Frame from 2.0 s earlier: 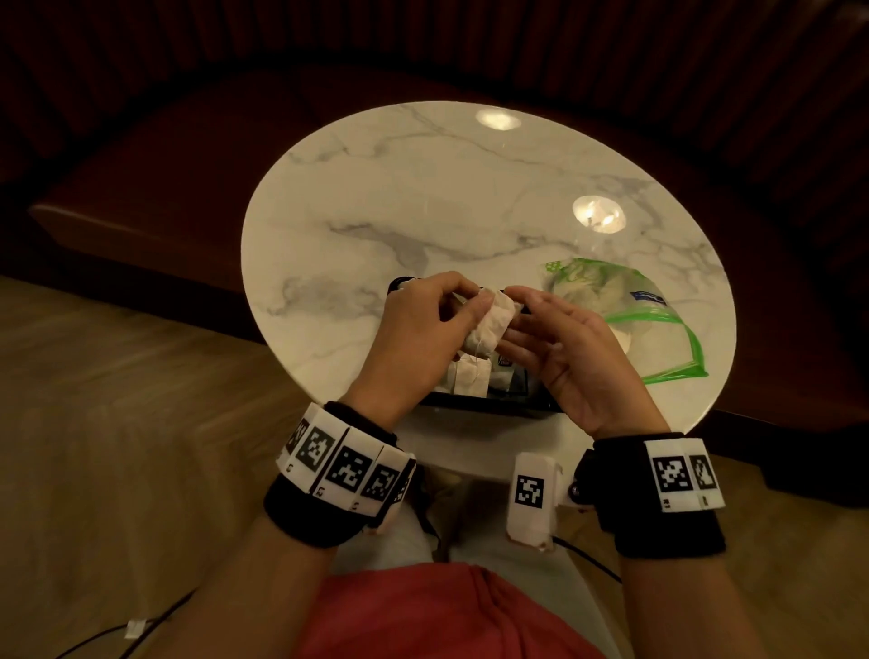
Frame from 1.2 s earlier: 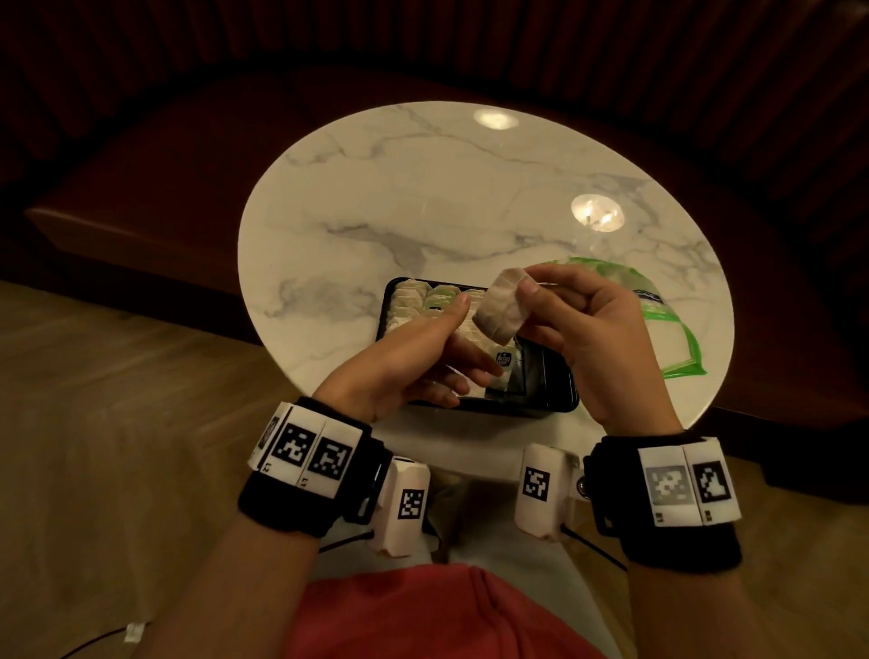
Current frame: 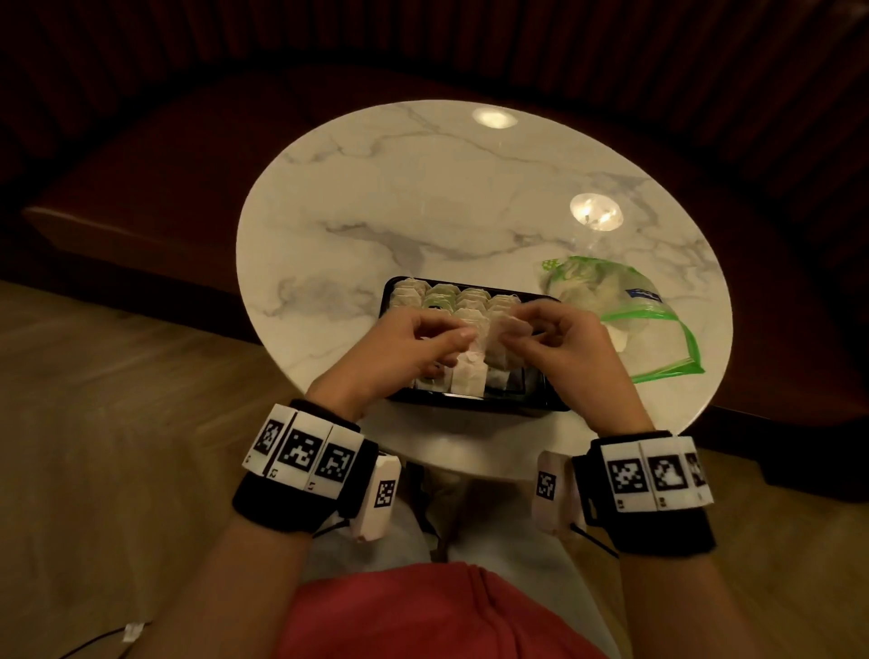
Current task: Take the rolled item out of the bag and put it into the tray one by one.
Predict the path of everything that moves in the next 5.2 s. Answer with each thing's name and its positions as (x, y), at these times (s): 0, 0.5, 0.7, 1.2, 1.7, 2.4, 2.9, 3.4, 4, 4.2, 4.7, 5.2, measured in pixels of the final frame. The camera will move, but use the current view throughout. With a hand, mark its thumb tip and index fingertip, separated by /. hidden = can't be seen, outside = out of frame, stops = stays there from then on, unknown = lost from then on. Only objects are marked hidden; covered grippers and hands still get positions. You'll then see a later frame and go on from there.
clear zip bag with green trim: (625, 314) (625, 314) (625, 314) (625, 314) (625, 314) (625, 314) (624, 304) (626, 298) (641, 309) (641, 305) (646, 310) (646, 310)
white tea bag: (500, 340) (501, 372) stops
bunch of tea bags: hidden hidden hidden hidden hidden hidden hidden hidden (633, 332) (663, 336) (578, 291) (484, 268)
left hand: (473, 331)/(480, 327) (389, 300)/(395, 300) (389, 304)/(393, 302) (391, 336)/(383, 315) (384, 334)/(382, 312) (483, 306)/(486, 302) (584, 353)/(585, 332) (587, 350)/(583, 330) (604, 332)/(597, 304) (594, 316)/(607, 302) (540, 223)/(601, 274) (485, 239)/(503, 248)
right hand: (505, 336)/(499, 323) (506, 368)/(500, 355) (503, 365)/(498, 349) (507, 394)/(512, 350) (497, 366)/(516, 344) (562, 342)/(569, 362) (611, 342)/(619, 328) (574, 317)/(573, 312) (625, 337)/(616, 326) (652, 332)/(644, 320) (600, 280)/(569, 271) (459, 265)/(489, 249)

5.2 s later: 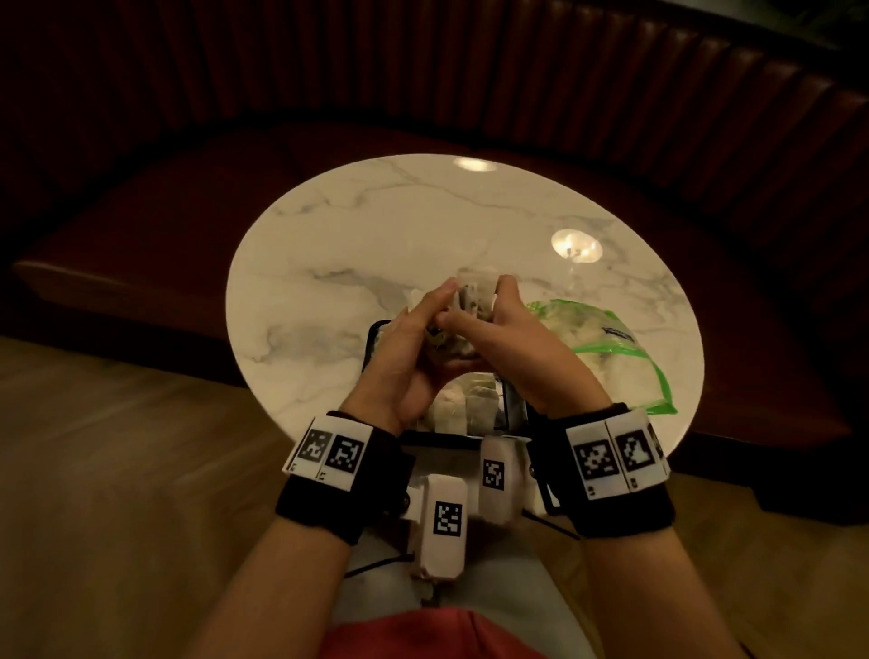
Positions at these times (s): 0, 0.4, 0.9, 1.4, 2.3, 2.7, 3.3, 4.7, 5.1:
bunch of tea bags: (459, 312) (433, 328) (431, 335) (427, 333) (354, 329) (344, 360) (346, 362) (427, 356) (450, 336)
white tea bag: hidden hidden (464, 315) (488, 325) (519, 292) (509, 334) (529, 346) hidden hidden
left hand: (458, 286)/(477, 293) (455, 289)/(466, 306) (475, 343)/(476, 328) (470, 334)/(455, 313) (386, 338)/(377, 326) (379, 373)/(360, 352) (377, 366)/(374, 352) (439, 304)/(453, 330) (498, 331)/(495, 319)
right hand: (435, 311)/(464, 295) (444, 292)/(438, 306) (478, 327)/(458, 328) (502, 327)/(489, 316) (532, 272)/(526, 269) (520, 320)/(518, 326) (540, 330)/(539, 337) (461, 324)/(461, 326) (482, 328)/(485, 312)

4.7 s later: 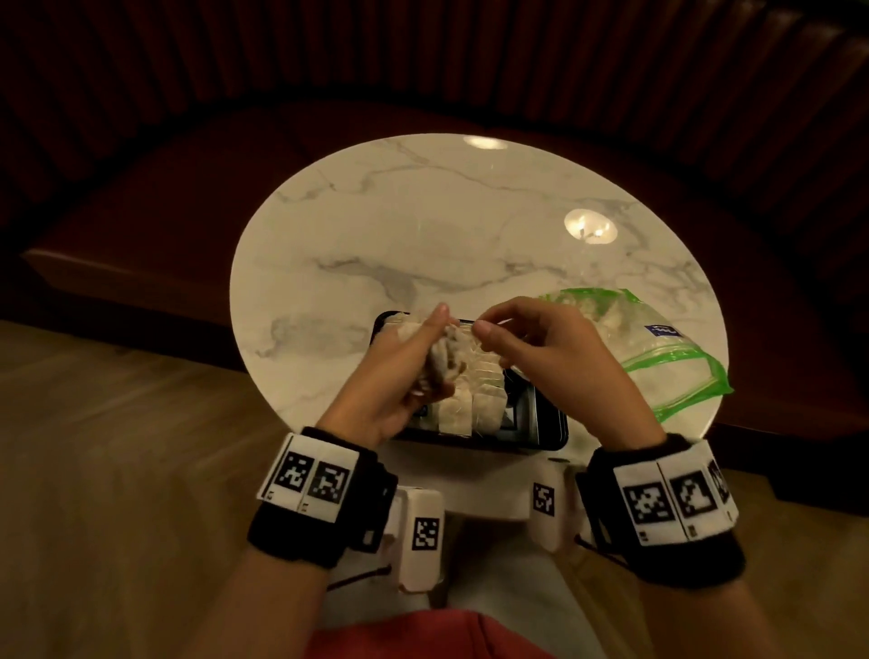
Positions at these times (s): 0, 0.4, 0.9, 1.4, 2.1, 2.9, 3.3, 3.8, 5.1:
bunch of tea bags: (437, 356) (462, 337) (454, 302) (419, 304) (345, 350) (355, 352) stops
white tea bag: hidden (496, 334) (517, 295) (548, 302) (534, 382) (521, 381) (520, 377) (520, 372) (517, 359)
left hand: (450, 301)/(464, 328) (513, 332)/(509, 318) (491, 298)/(489, 286) (454, 304)/(449, 290) (376, 354)/(362, 355) (382, 363)/(368, 360) stops
right hand: (473, 324)/(473, 326) (495, 328)/(498, 310) (545, 290)/(539, 279) (557, 300)/(558, 279) (541, 355)/(528, 354) (537, 359)/(512, 364) (537, 347)/(519, 342) (521, 348)/(522, 344) (523, 348)/(524, 344)

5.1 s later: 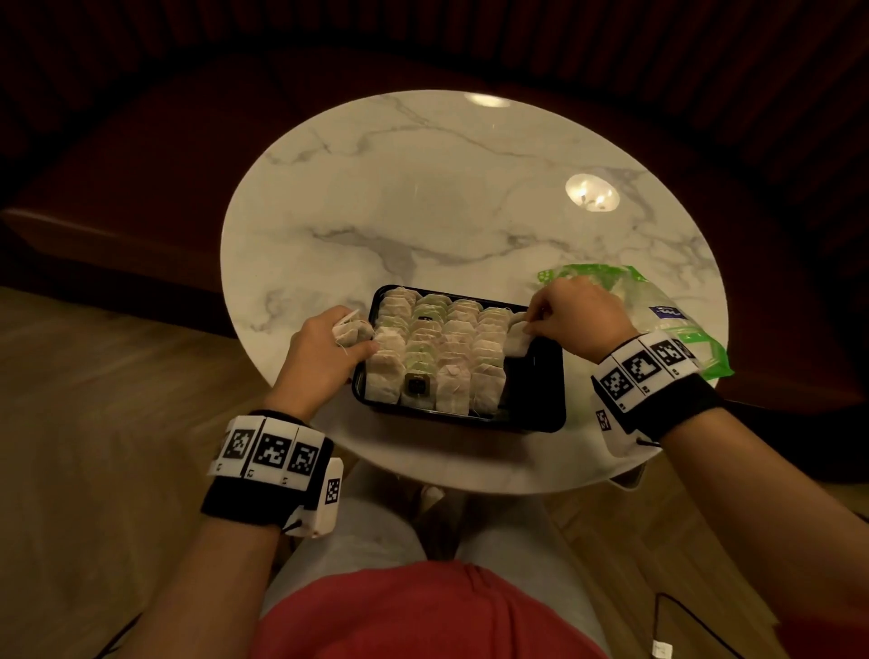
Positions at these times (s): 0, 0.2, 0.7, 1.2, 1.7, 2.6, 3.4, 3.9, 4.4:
bunch of tea bags: (352, 329) (351, 328) (340, 309) (426, 331) (438, 336) (427, 315) (443, 327) (441, 326) (434, 319)
left hand: (376, 344)/(369, 332) (377, 345)/(369, 332) (376, 310)/(371, 305) (436, 276)/(461, 296) (444, 281)/(474, 303) (471, 315)/(465, 307) (489, 343)/(492, 331) (482, 343)/(482, 335) (482, 327)/(480, 315)
right hand: (524, 326)/(526, 321) (521, 320)/(525, 317) (521, 312)/(524, 306) (449, 328)/(454, 315) (473, 311)/(477, 316) (506, 294)/(510, 297) (488, 324)/(489, 283) (506, 319)/(499, 316) (524, 300)/(519, 271)

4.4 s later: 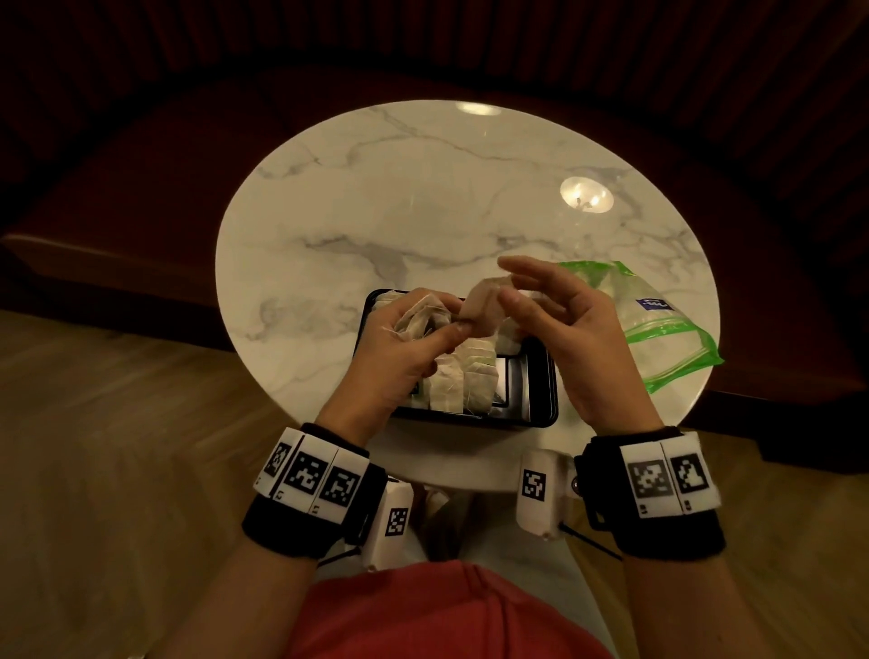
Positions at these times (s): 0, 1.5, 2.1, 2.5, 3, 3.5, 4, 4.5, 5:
bunch of tea bags: (421, 318) (418, 356) (432, 342) (425, 330) (408, 309) (412, 311) (415, 314) (415, 305) (412, 338)
white tea bag: (485, 306) (508, 337) (502, 348) stops
white tea bag: hidden hidden hidden (461, 347) (460, 302) (466, 317) (472, 317) (489, 320) (519, 318)
left hand: (468, 324)/(465, 312) (448, 329)/(457, 341) (457, 342)/(471, 327) (460, 344)/(465, 327) (452, 314)/(452, 296) (454, 323)/(456, 309) (434, 306)/(450, 304) (459, 304)/(459, 297) (429, 309)/(446, 322)
right hand: (506, 294)/(500, 267) (518, 321)/(514, 321) (469, 321)/(466, 322) (477, 333)/(474, 333) (484, 327)/(479, 323) (484, 306)/(472, 279) (500, 294)/(492, 296) (503, 311)/(516, 303) (540, 302)/(538, 278)

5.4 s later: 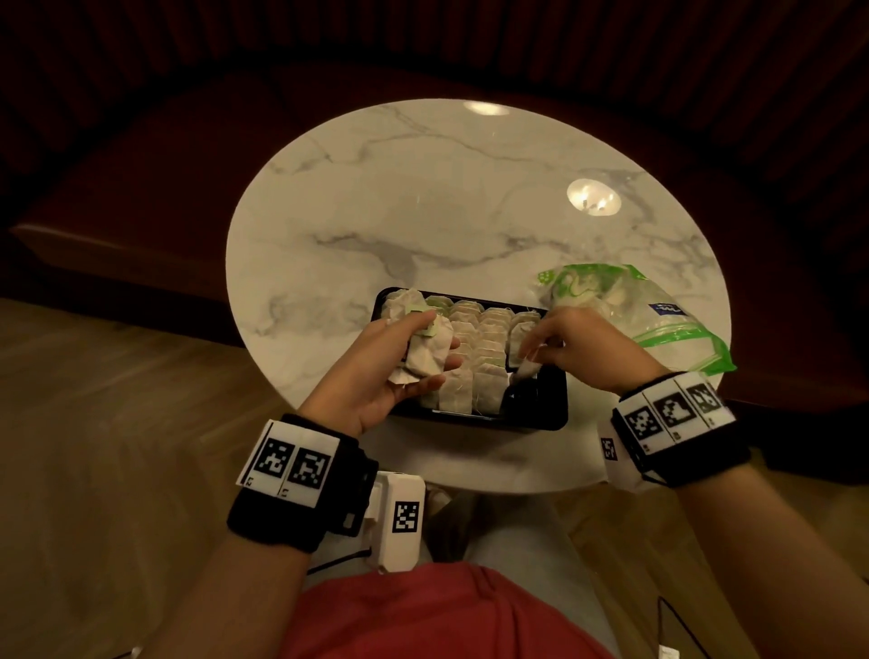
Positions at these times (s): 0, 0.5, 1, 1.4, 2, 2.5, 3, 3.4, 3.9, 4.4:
bunch of tea bags: (421, 340) (433, 348) (444, 349) (417, 307) (409, 299) (408, 299) (404, 291) (388, 284) (366, 292) (419, 295)
white tea bag: hidden hidden hidden (470, 324) (492, 290) (498, 304) (502, 311) (496, 319) (504, 303) (496, 297)
left hand: (435, 311)/(453, 323) (449, 316)/(466, 329) (457, 289)/(489, 309) (460, 314)/(468, 307) (459, 311)/(449, 296) (443, 290)/(454, 288) (442, 275)/(452, 279) (422, 267)/(430, 280) (392, 272)/(406, 283) (468, 302)/(470, 291)
right hand: (531, 354)/(518, 356) (525, 327)/(525, 317) (471, 335)/(474, 336) (487, 318)/(481, 301) (519, 285)/(506, 276) (511, 280)/(497, 273) (512, 281)/(493, 271) (503, 291)/(487, 284) (519, 280)/(509, 275) (522, 277)/(510, 277)

